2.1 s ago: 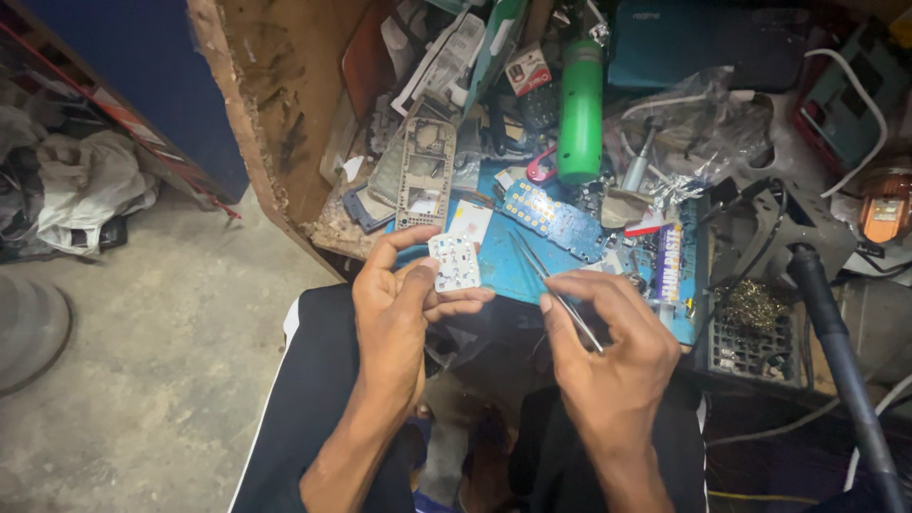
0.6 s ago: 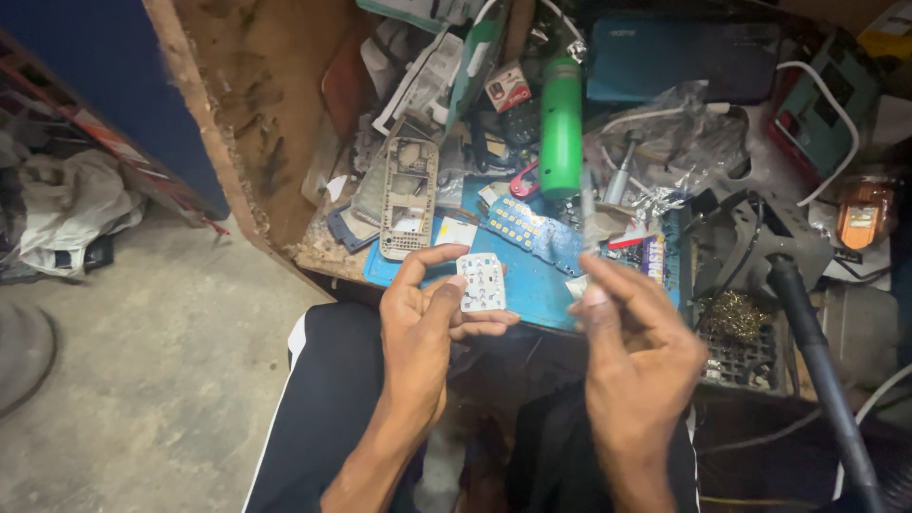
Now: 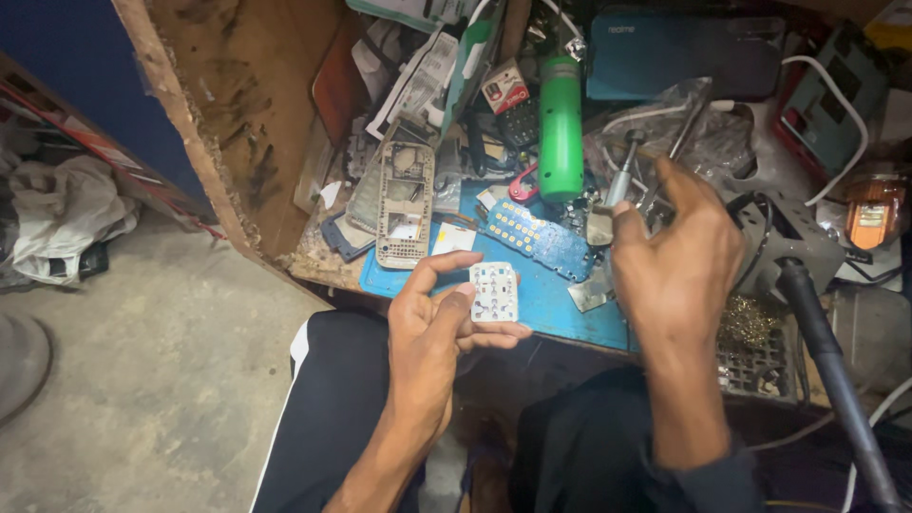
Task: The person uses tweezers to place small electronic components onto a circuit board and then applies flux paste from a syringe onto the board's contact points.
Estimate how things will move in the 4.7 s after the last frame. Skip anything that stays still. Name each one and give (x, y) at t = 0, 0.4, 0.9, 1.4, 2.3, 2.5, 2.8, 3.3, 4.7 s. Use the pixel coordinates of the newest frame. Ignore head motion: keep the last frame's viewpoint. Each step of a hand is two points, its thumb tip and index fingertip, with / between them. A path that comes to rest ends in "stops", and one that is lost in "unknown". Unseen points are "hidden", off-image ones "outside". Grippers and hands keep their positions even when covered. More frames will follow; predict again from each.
white keypad membrane: (493, 292) (485, 289) (483, 291) (463, 291) (444, 292) (447, 296) (449, 298) (459, 301) (475, 304)
metal tweezers: (675, 147) (637, 170) stops
blue phone circuit board: (539, 239) (539, 239) (529, 233) (525, 238) (551, 279) (532, 290) (519, 286) (509, 286) (504, 285)
purple flux paste syringe: (655, 267) (655, 267) (655, 267) (655, 267) (655, 267) (655, 267) (655, 267) (655, 267) (634, 313)
left hand: (465, 286)/(478, 261) (457, 287)/(469, 258) (449, 283)/(466, 260) (425, 280)/(443, 259) (399, 278)/(426, 259) (404, 281)/(430, 261) (409, 285)/(432, 263) (424, 292)/(445, 265) (442, 294)/(461, 268)
right hand: (626, 206)/(673, 150) (617, 238)/(614, 202) (539, 270)/(557, 225) (535, 274)/(557, 225) (563, 260)/(585, 207) (535, 254)/(546, 205) (540, 261)/(543, 209) (546, 260)/(547, 233) (635, 352)/(664, 305)

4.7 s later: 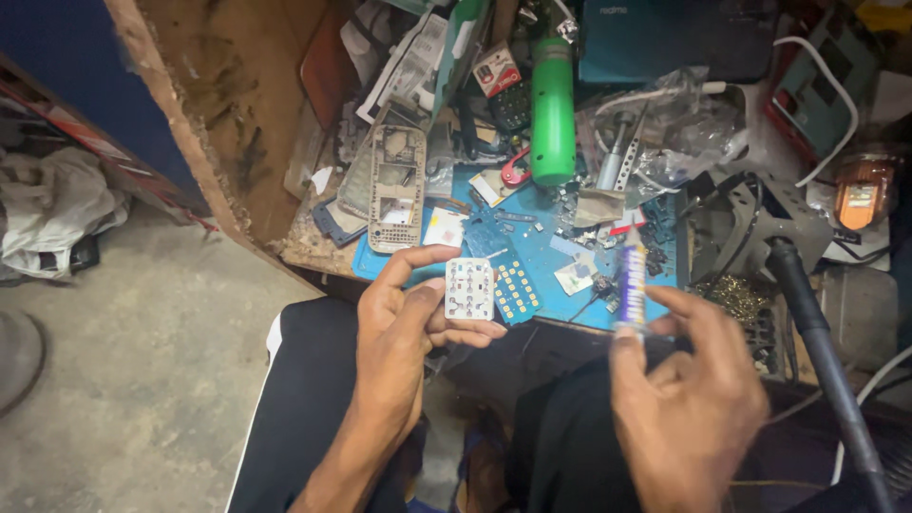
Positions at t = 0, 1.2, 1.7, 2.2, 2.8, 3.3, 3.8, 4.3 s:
purple flux paste syringe: (630, 292) (381, 390) (418, 382) (542, 347) (561, 336) stops
left hand: (435, 280)/(455, 254) (419, 271)/(437, 251) (431, 270)/(447, 251) stops
right hand: (631, 334)/(660, 286) (401, 484)/(361, 452) (410, 492)/(403, 480) (698, 436)/(579, 447) (715, 381)/(628, 427) (709, 379)/(632, 435) stops

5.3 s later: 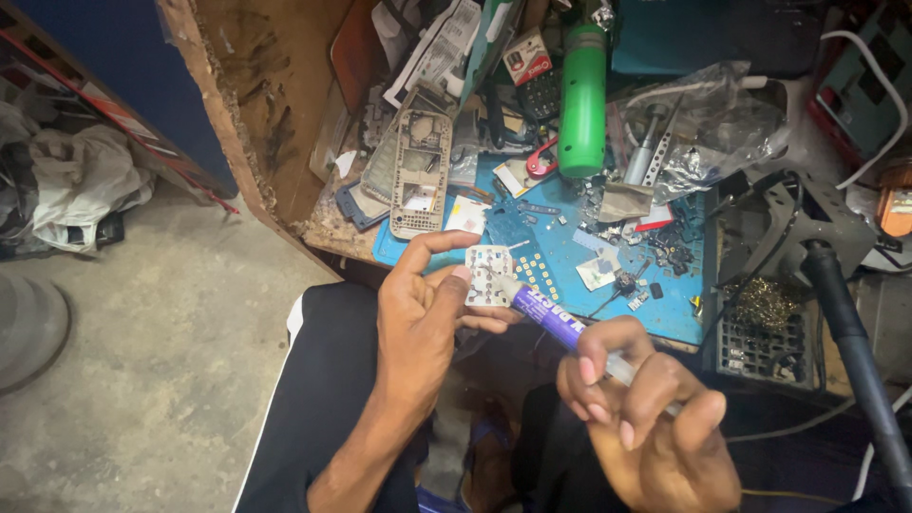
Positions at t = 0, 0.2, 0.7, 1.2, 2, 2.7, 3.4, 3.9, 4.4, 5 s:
white keypad membrane: (489, 275) (488, 275) (480, 271) (499, 282) (501, 280) (504, 277) (500, 273) (498, 273) (494, 270) (475, 261)
purple flux paste syringe: (573, 335) (582, 334) (568, 345) (587, 328) (586, 329) (586, 326) (612, 322) (604, 324) (608, 327) (571, 355)
left hand: (463, 266)/(474, 238) (464, 266)/(474, 238) (456, 268)/(467, 233) (477, 272)/(485, 243) (482, 268)/(489, 239) (485, 268)/(492, 236) (479, 264)/(488, 235) (478, 265)/(492, 238) (471, 263)/(486, 235) (451, 256)/(463, 222)
right hand: (727, 404)/(634, 449) (737, 405)/(643, 449) (715, 411)/(628, 455) (743, 404)/(647, 445) (734, 400)/(646, 442) (731, 401)/(644, 443) (775, 397)/(681, 434) (753, 402)/(663, 436) (762, 403)/(670, 436) (714, 417)/(632, 463)

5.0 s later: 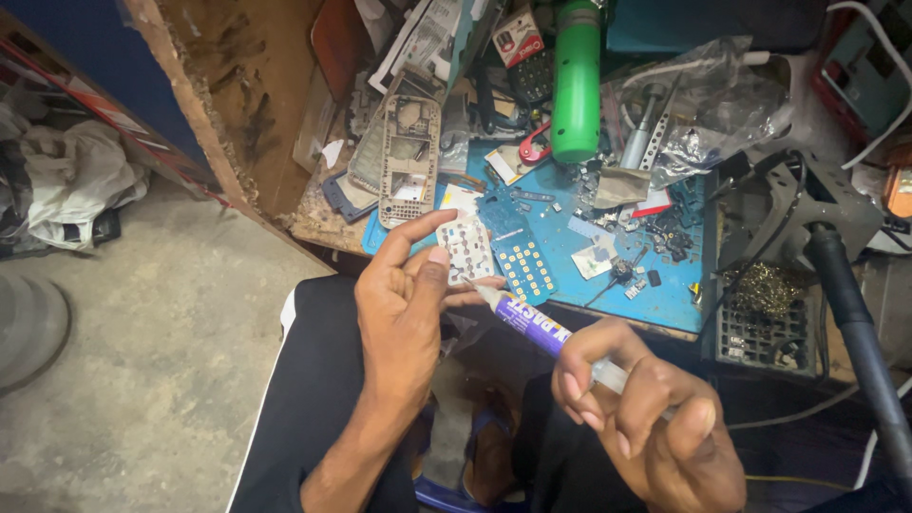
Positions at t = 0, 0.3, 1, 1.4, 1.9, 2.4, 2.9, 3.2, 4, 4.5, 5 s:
purple flux paste syringe: (564, 346) (564, 346) (564, 346) (561, 346) (583, 340) (583, 340) (585, 341) (580, 342) (594, 336) (594, 335) (610, 327)
right hand: (712, 410)/(629, 457) (707, 410)/(625, 457) (706, 408)/(627, 455) (708, 409)/(627, 453) (731, 403)/(651, 444) (731, 404)/(650, 443) (734, 403)/(655, 448) (733, 406)/(653, 445) (757, 393)/(665, 440) (751, 392)/(660, 441) (778, 393)/(679, 430)

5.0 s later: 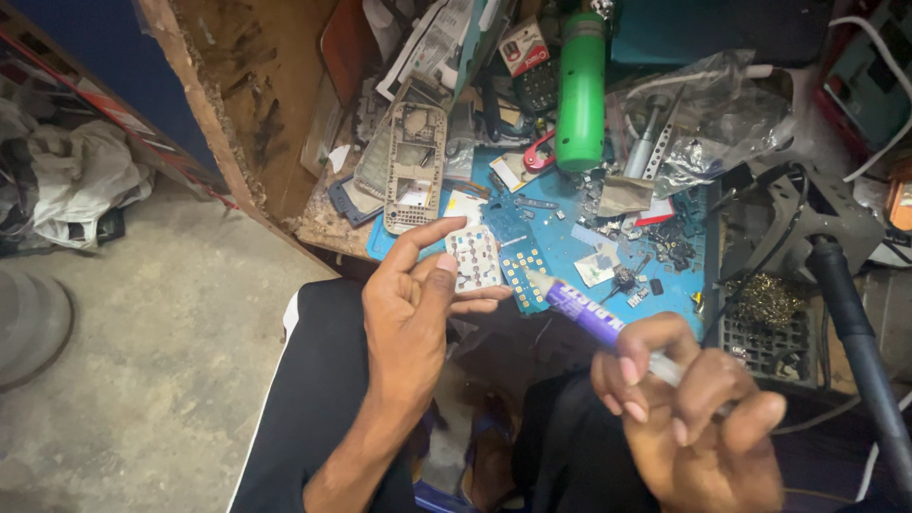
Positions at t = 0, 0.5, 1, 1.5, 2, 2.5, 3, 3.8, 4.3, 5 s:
white keypad membrane: (473, 258) (484, 264) (484, 265) (485, 266) (486, 265) (493, 269) (496, 271) (514, 280) (513, 280) (504, 280)
purple flux paste syringe: (614, 333) (609, 334) (607, 335) (597, 342) (597, 343) (605, 335) (614, 331) (602, 334) (602, 335) (590, 345)
left hand: (448, 252)/(461, 220) (458, 258)/(473, 223) (458, 259)/(471, 223) (460, 259)/(474, 226) (460, 260)/(473, 224) (468, 263)/(481, 228) (473, 263)/(489, 231) (488, 274)/(507, 239) (488, 273)/(507, 238) (479, 273)/(502, 234)
right hand: (782, 402)/(683, 438) (781, 403)/(680, 436) (778, 403)/(680, 437) (763, 411)/(665, 446) (759, 408)/(662, 447) (775, 411)/(674, 445) (790, 410)/(686, 440) (778, 415)/(673, 447) (782, 419)/(676, 449) (760, 416)/(660, 451)

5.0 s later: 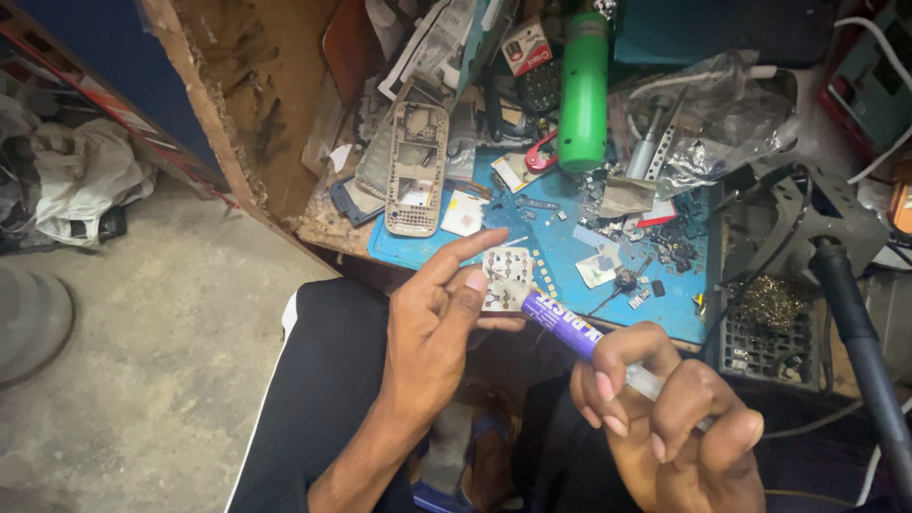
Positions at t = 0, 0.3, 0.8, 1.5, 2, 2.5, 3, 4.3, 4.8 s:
purple flux paste syringe: (591, 346) (585, 349) (578, 354) (595, 348) (593, 350) (592, 351) (592, 351) (608, 340) (615, 343)
left hand: (481, 272)/(504, 233) (475, 270)/(499, 230) (466, 269)/(486, 229) (469, 271)/(488, 228) (471, 268)/(485, 224) (469, 268)/(484, 225) (469, 268)/(484, 225) (480, 271)/(497, 231) (472, 268)/(489, 228)
right hand: (763, 420)/(661, 454) (752, 421)/(654, 458) (745, 421)/(651, 463) (768, 424)/(667, 458) (763, 418)/(668, 458) (763, 416)/(668, 456) (764, 415)/(671, 454) (785, 422)/(680, 451) (792, 420)/(687, 448)

